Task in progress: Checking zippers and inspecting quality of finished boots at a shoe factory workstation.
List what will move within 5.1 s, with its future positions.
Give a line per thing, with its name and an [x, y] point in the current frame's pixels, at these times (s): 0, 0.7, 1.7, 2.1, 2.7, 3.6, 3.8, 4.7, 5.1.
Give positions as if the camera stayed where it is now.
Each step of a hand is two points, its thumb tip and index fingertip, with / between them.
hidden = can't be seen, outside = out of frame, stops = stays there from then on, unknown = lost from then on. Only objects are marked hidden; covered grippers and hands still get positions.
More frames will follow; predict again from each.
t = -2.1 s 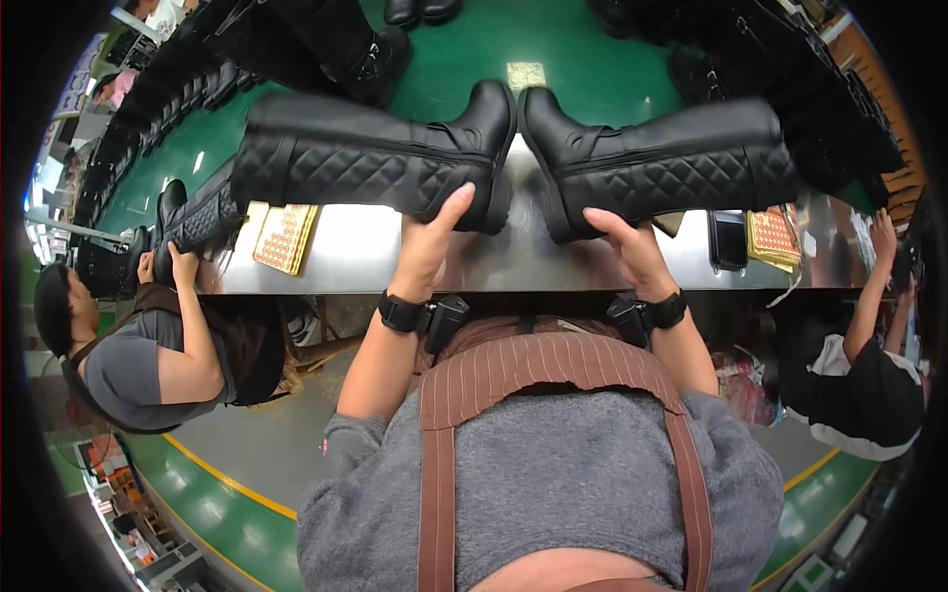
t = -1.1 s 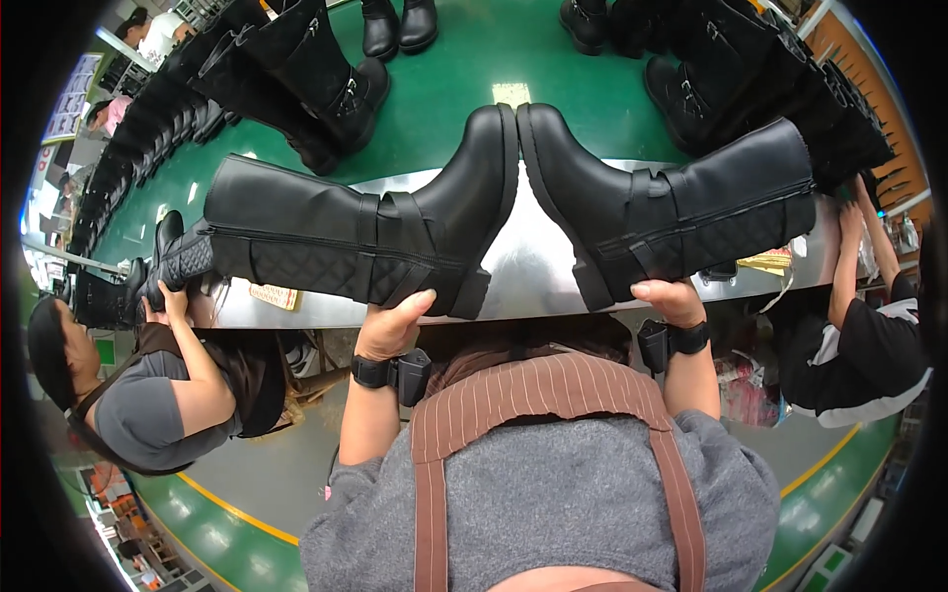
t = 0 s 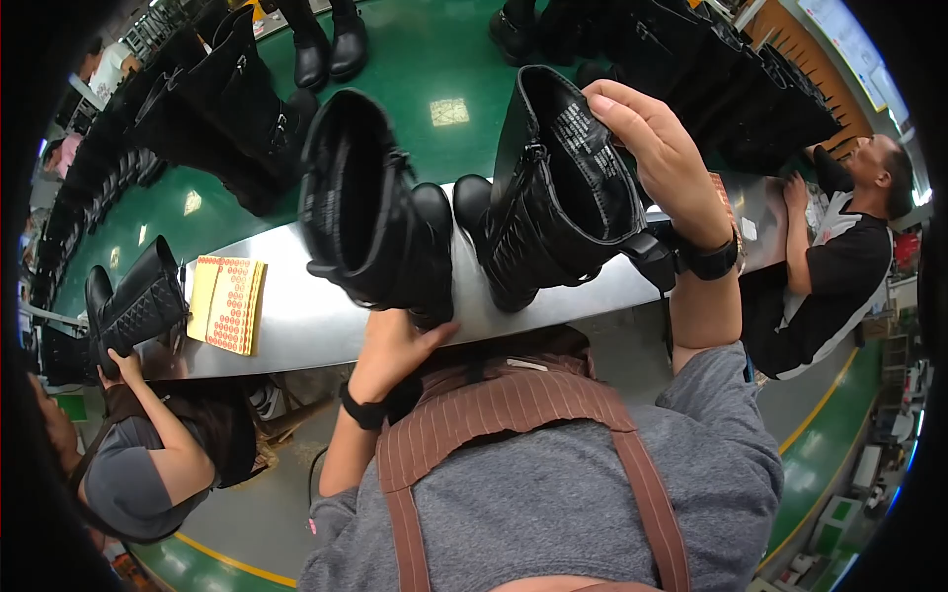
black quilted tall boot: [378, 222] [375, 216] [375, 216] [428, 243] [426, 281] [357, 162] [351, 145] [409, 179] [447, 210]
black quilted tall boot: [551, 200] [521, 203] [539, 202] [545, 235] [531, 260] [452, 126] [450, 111] [512, 192] [519, 240]
left hand: [449, 324]/[421, 274] [257, 217]/[263, 180] [288, 188]/[282, 158] [410, 239]/[399, 216] [368, 199]/[404, 176] [338, 233]/[378, 206] [339, 235]/[377, 208] [382, 255]/[431, 235] [434, 245]/[469, 245]
right hand: [594, 97]/[577, 123] [605, 101]/[579, 117] [604, 144]/[580, 132] [507, 233]/[509, 205] [502, 175]/[472, 170] [529, 180]/[492, 175] [528, 181]/[487, 178] [572, 197]/[614, 29] [560, 143]/[482, 42]

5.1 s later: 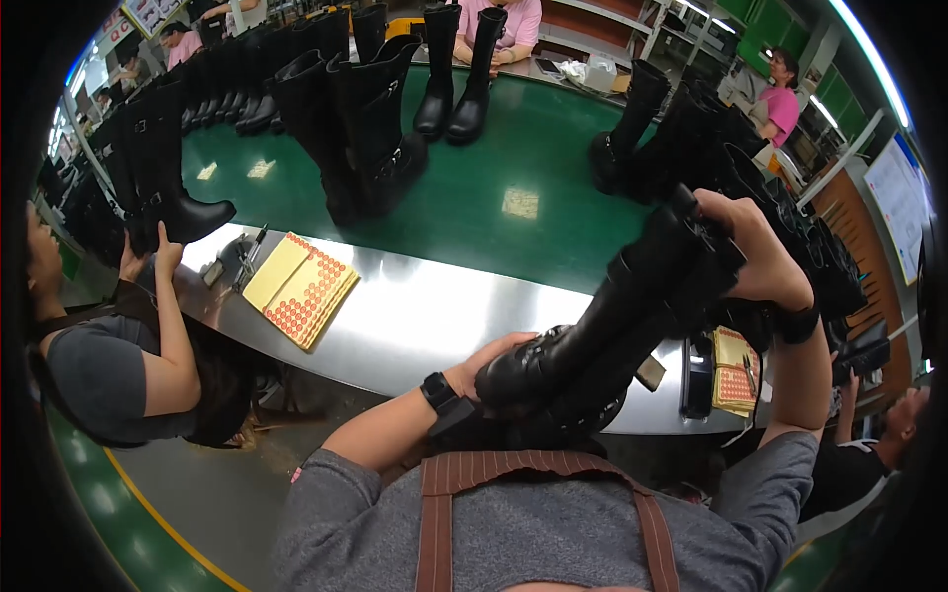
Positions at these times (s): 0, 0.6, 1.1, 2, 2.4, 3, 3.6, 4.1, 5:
black quilted tall boot: [600, 318] [522, 97] [515, 92] [530, 104] stops
black quilted tall boot: [630, 355] [550, 111] [542, 102] [563, 110] stops
black quilted tall boot: [627, 126] [627, 126] [627, 126] [614, 129] [574, 263] [492, 258] [457, 261] [531, 295] [499, 292]
black quilted tall boot: [670, 141] hidden hidden [642, 161] [627, 323] [620, 248] [681, 325] [699, 328] [699, 328]
left hand: [528, 333]/[557, 345] [466, 273]/[479, 271] [472, 283]/[482, 279] [468, 269]/[480, 267] [569, 359]/[514, 255] [507, 324]/[504, 293] [474, 332]/[448, 271] [501, 221]/[487, 197] [494, 182]/[470, 178]
right hand: [684, 301]/[666, 216] [564, 55]/[589, 52] [540, 65]/[547, 43] [644, 100]/[660, 99] [626, 293]/[653, 237] [576, 326]/[609, 282] [637, 386]/[674, 375] [545, 224]/[544, 222] [506, 335]/[511, 335]

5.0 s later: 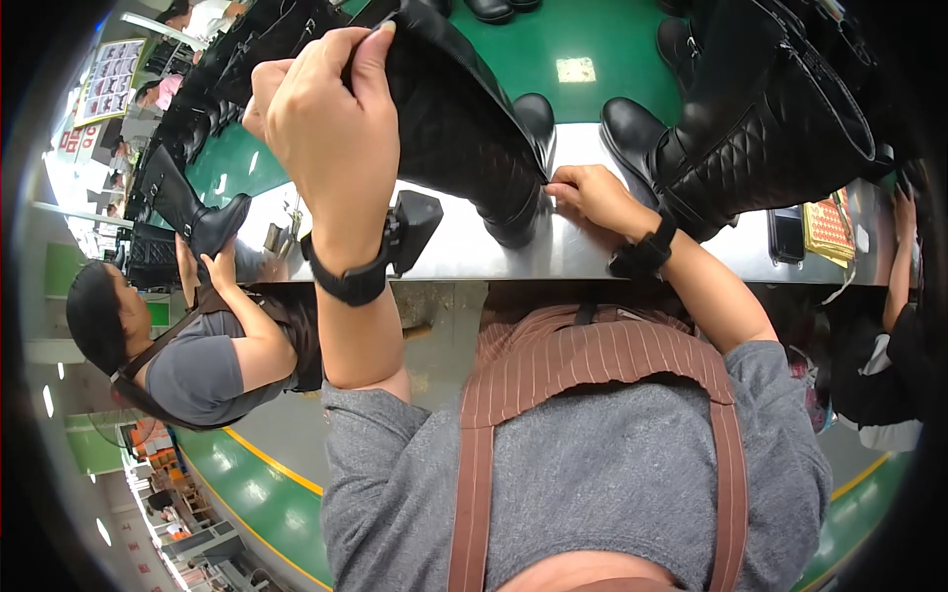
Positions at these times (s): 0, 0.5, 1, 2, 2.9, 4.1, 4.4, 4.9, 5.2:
black quilted tall boot: [459, 133] [434, 162] [451, 141] [463, 104] [468, 87] stops
black quilted tall boot: [748, 133] [748, 133] [748, 133] [748, 133] [769, 114] [769, 112] [758, 128] [780, 112] [785, 93]
left hand: [385, 32]/[367, 42] [392, 358]/[405, 324] [368, 127]/[300, 107] [540, 227]/[515, 202] [678, 119]/[681, 120] [666, 190]/[653, 187] [671, 186]/[659, 199] [719, 94]/[717, 139] [732, 95]/[728, 143]
right hand: [547, 187]/[556, 188] [491, 77]/[497, 66] [501, 85]/[499, 67] [569, 62]/[569, 127] [698, 232]/[751, 167] [810, 189]/[830, 163] [786, 210]/[851, 154] [681, 214]/[688, 184] [703, 219]/[733, 155]

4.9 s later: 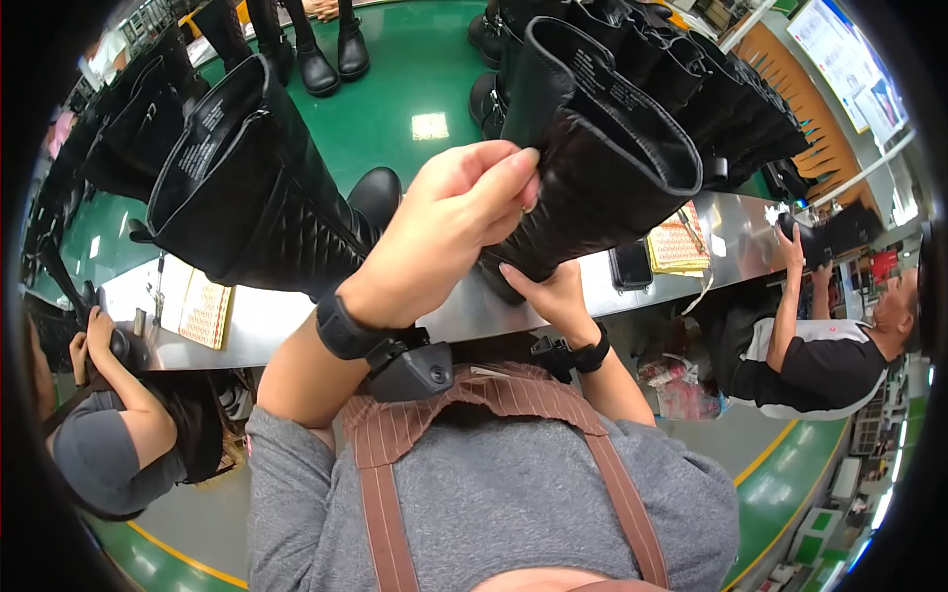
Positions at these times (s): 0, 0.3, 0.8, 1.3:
black quilted tall boot: [592, 170] [576, 169] [572, 179] [590, 171]
left hand: [521, 167]/[519, 211] [533, 166]/[530, 215] [561, 168]/[557, 214] [549, 158]/[554, 211]
right hand: [509, 272]/[514, 242] [527, 278]/[558, 209] [604, 176]/[602, 115] [501, 287]/[506, 254]

